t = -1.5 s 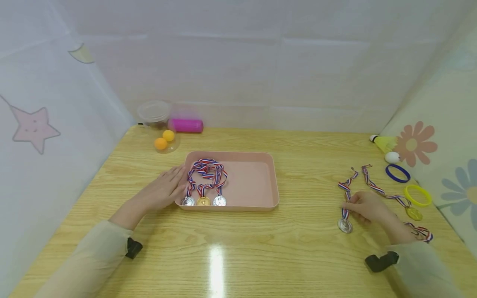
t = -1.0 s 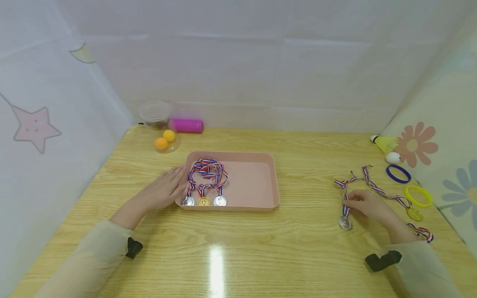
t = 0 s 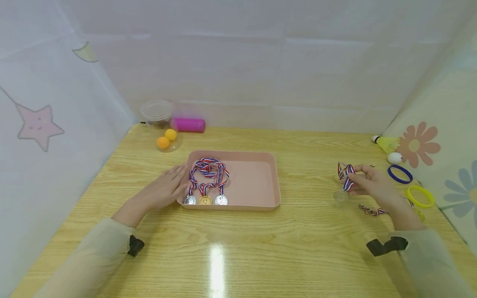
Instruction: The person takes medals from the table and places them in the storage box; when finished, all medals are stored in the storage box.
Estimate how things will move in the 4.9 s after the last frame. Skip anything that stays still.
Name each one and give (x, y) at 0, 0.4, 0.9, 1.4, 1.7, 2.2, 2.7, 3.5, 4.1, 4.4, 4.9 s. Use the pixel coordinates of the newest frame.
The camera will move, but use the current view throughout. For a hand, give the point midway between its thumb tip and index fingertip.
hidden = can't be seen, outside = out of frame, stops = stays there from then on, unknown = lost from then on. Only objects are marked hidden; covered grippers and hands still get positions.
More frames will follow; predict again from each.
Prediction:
silver medal with striped ribbon: (341, 196) (334, 182) (305, 176) (273, 180) (258, 186) (240, 198) (237, 200) stops
right hand: (342, 176) (333, 161) (301, 153) (264, 158) (246, 165) (231, 178) (229, 182) (228, 182) (227, 181) (239, 171) (294, 162)

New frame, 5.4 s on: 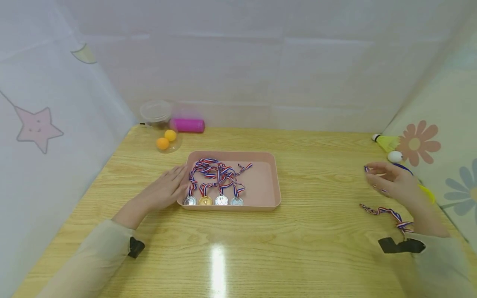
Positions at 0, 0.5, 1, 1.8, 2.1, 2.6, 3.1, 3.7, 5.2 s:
silver medal with long striped ribbon: (404, 228) (404, 228) (414, 247) (415, 250) (412, 249) hidden hidden (403, 247) (385, 224)
right hand: (360, 172) (388, 206) (390, 219) (393, 205) (392, 195) (385, 183) (377, 177) (372, 187) (378, 205)

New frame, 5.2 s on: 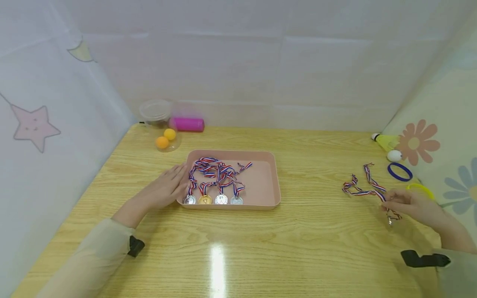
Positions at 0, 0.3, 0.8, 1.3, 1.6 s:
silver medal with long striped ribbon: (390, 220) (369, 197) (336, 171) (302, 169) (283, 176)
right hand: (378, 204) (367, 178) (338, 147) (299, 143) (277, 151)

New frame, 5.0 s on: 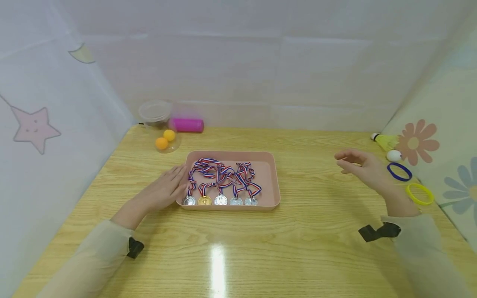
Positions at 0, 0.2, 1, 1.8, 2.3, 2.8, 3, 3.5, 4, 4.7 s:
gold medal with striped ribbon: (414, 211) (414, 211) (414, 211) (411, 212) (401, 202) (384, 184) (375, 174) (366, 158) (356, 139) hidden
right hand: (330, 161) (360, 168) (407, 206) (403, 214) (393, 197) unknown

